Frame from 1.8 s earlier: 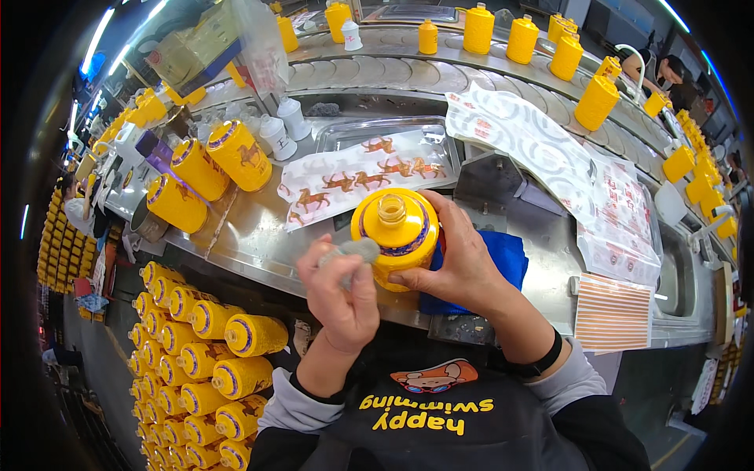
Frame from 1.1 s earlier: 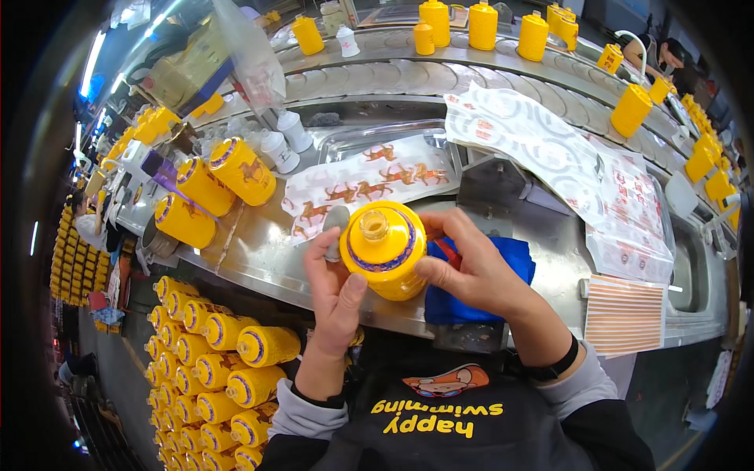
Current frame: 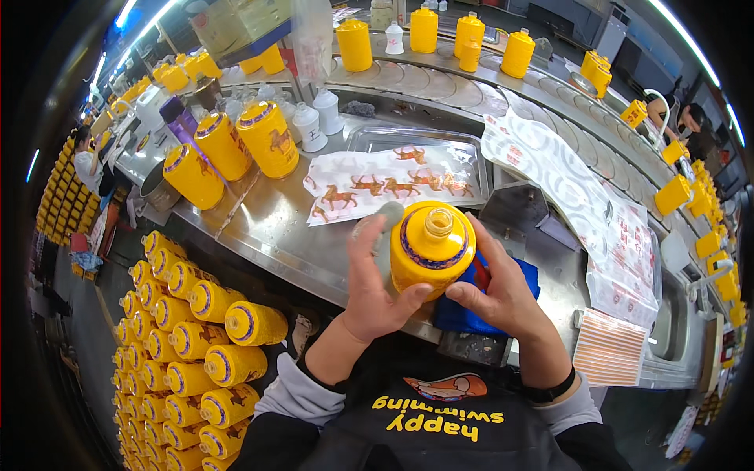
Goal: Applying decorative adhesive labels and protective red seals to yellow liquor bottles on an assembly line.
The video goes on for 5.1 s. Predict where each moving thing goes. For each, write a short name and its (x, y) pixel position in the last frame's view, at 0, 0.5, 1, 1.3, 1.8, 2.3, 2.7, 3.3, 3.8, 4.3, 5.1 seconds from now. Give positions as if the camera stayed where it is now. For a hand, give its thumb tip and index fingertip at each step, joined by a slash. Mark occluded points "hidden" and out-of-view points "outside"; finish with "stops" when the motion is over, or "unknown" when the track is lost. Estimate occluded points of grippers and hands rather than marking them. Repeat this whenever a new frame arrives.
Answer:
yellow embossed liquor bottle: (431, 250) (444, 241) (512, 272) (513, 269) (517, 262) (515, 264) (517, 261) (516, 256) stops
red plastic scraper: (481, 276) (517, 290) (545, 302) (543, 303) hidden hidden hidden hidden hidden hidden hidden
left hand: (420, 283)/(377, 224) (440, 274)/(419, 193) (518, 251)/(507, 237) (527, 238)/(514, 230) (484, 326)/(487, 252) (493, 322)/(493, 254) (502, 309)/(497, 245) (505, 309)/(494, 237) (506, 301)/(496, 236) (509, 303)/(495, 235) (507, 304)/(497, 242)
right hand: (446, 295)/(465, 219) (466, 261)/(472, 218) (553, 239)/(523, 243) (550, 243)/(523, 243) (566, 260)/(548, 234) (546, 279)/(539, 255) (550, 263)/(535, 241) (541, 248)/(522, 228) (552, 247)/(538, 227) (554, 252)/(541, 231) (558, 261)/(546, 241)

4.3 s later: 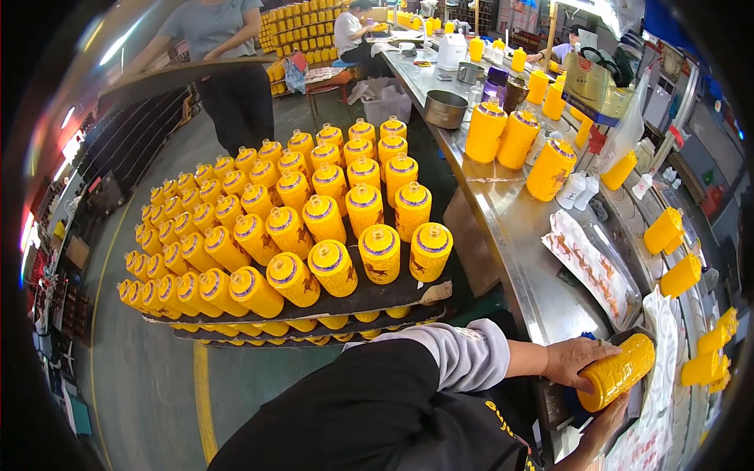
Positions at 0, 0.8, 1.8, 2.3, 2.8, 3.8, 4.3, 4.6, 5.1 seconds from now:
red plastic scraper: hidden hidden hidden hidden hidden (617, 436) (625, 432) (649, 406) hidden
horse decal: (607, 267) (607, 267) (607, 267) (607, 267) (607, 267) (590, 261) (609, 252) (678, 327) (670, 437)
left hand: (592, 394)/(620, 347) (585, 398)/(619, 352) (584, 401)/(619, 352) (583, 401)/(619, 351) (575, 396)/(614, 351) (591, 262)/(591, 247) (612, 252)/(610, 244) (674, 321)/(676, 323) (641, 346)/(649, 339)
right hand: (627, 395)/(627, 381) (625, 402)/(624, 390) (626, 405)/(622, 393) (624, 408)/(623, 393) (612, 402)/(616, 392) (613, 427)/(626, 418) (620, 423)/(633, 414) (658, 388)/(667, 377) (679, 430)/(671, 437)

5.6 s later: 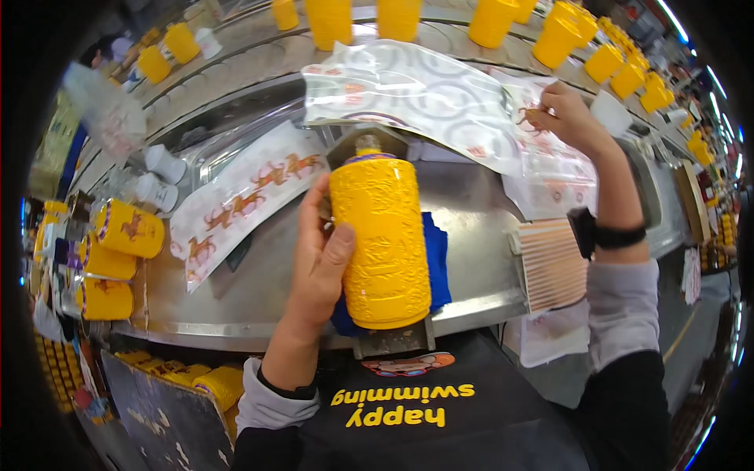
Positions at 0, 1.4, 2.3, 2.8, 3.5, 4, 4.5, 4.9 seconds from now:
horse decal: (531, 119) (394, 231) (391, 230) (387, 227) stops
left hand: (347, 225)/(331, 179) (364, 217)/(341, 175) stops
right hand: (531, 112)/(545, 119) (406, 222)/(425, 204) (414, 217)/(425, 202) (409, 221)/(423, 200) (409, 220)/(424, 204) (408, 218)/(424, 201) (408, 217)/(422, 200) (416, 209)/(419, 201)

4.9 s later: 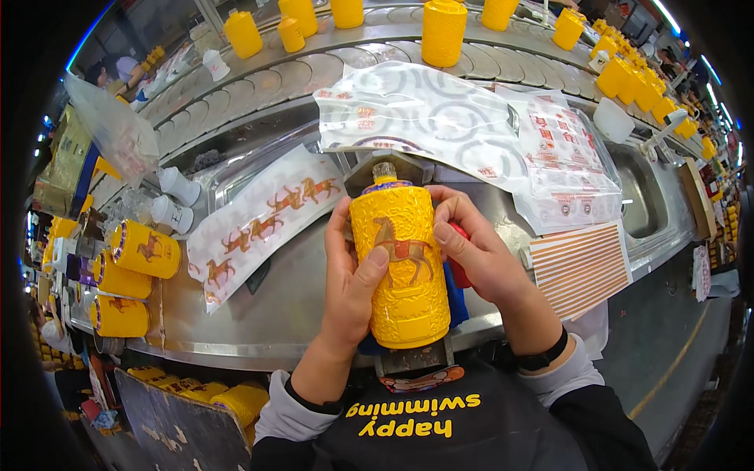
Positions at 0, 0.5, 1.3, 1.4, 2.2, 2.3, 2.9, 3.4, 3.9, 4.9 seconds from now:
red plastic scraper: (458, 245) (452, 243) (456, 245) (456, 246) (451, 242) (450, 241) (451, 240) (448, 239) (495, 221) (457, 243)
right hand: (433, 232)/(435, 223) (424, 241)/(439, 223) (432, 231)/(433, 224) (429, 234)/(431, 224) (419, 237)/(430, 222) (419, 238)/(431, 222) (418, 236)/(431, 221) (413, 248)/(435, 221) (477, 203)/(479, 187) (458, 267)/(429, 233)

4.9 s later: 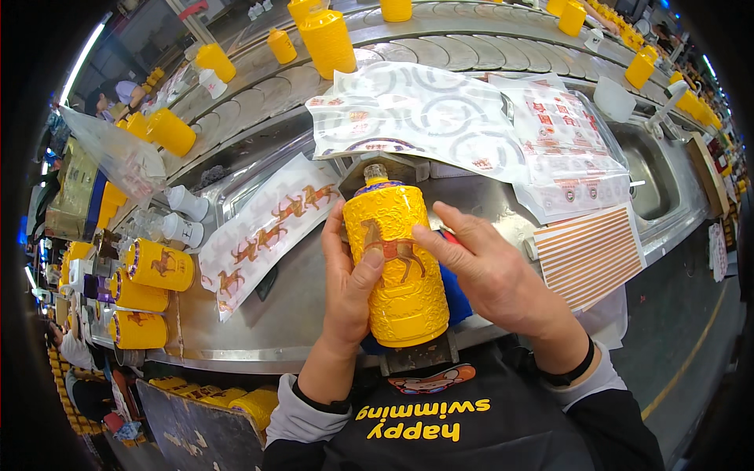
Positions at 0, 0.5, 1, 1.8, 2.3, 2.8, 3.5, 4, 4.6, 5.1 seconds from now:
yellow embossed liquor bottle: (396, 263) (396, 261) (415, 255) (429, 237) (402, 258) (399, 260) stops
red plastic scraper: (451, 239) (454, 248) (440, 235) (465, 198) (438, 259) (451, 241) (419, 275) (400, 274) hidden hidden
horse decal: (392, 250) (393, 249) (404, 228) (403, 237) (402, 243) (403, 243) (390, 245) (388, 229) (394, 245) (397, 245)
left hand: (378, 250)/(348, 203) (380, 249)/(351, 202) (400, 241)/(364, 205) (411, 225)/(362, 190) (377, 246)/(355, 203) (377, 241)/(353, 202) (375, 267)/(327, 209) (360, 245)/(341, 205) (368, 245)/(349, 202) (367, 246)/(347, 205)
right hand: (455, 263)/(420, 231) (455, 235)/(458, 213) (436, 229)/(438, 217) (446, 185)/(450, 177) (434, 257)/(443, 241) (445, 224)/(452, 215) (411, 279)/(412, 261) (400, 270)/(402, 263) (512, 178)/(491, 158) (500, 176)/(504, 174)

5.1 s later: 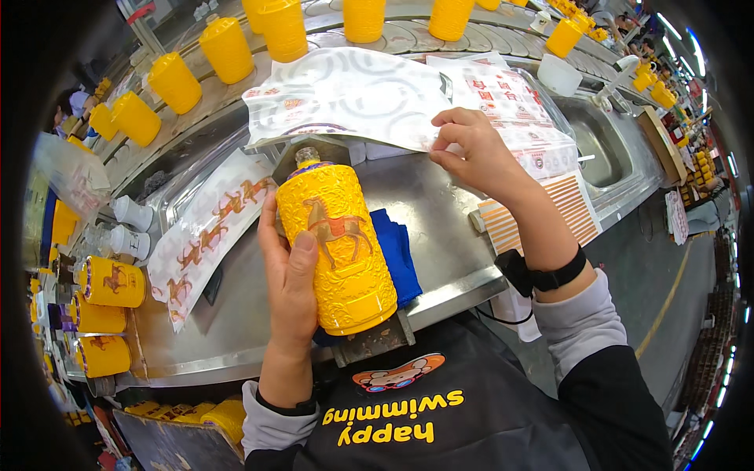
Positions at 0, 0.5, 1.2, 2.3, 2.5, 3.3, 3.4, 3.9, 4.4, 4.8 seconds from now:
red plastic scraper: hidden hidden (468, 235) hidden hidden hidden hidden (406, 253) stops
small text decal: hidden hidden (403, 185) (355, 271) (357, 272) (360, 275) stops
left hand: (302, 231)/(282, 193) (303, 250)/(269, 208) (356, 267)/(336, 235) (305, 274)/(310, 260) (309, 268)/(295, 238) (348, 274)/(291, 224) (350, 276)/(289, 225) unknown
right hand: (439, 151)/(442, 148) (435, 158)/(439, 151) (429, 192)/(421, 201) (384, 258)/(391, 252) (373, 267)/(383, 261) (374, 270)/(385, 263) (376, 271)/(385, 261) (371, 271)/(382, 250) stops

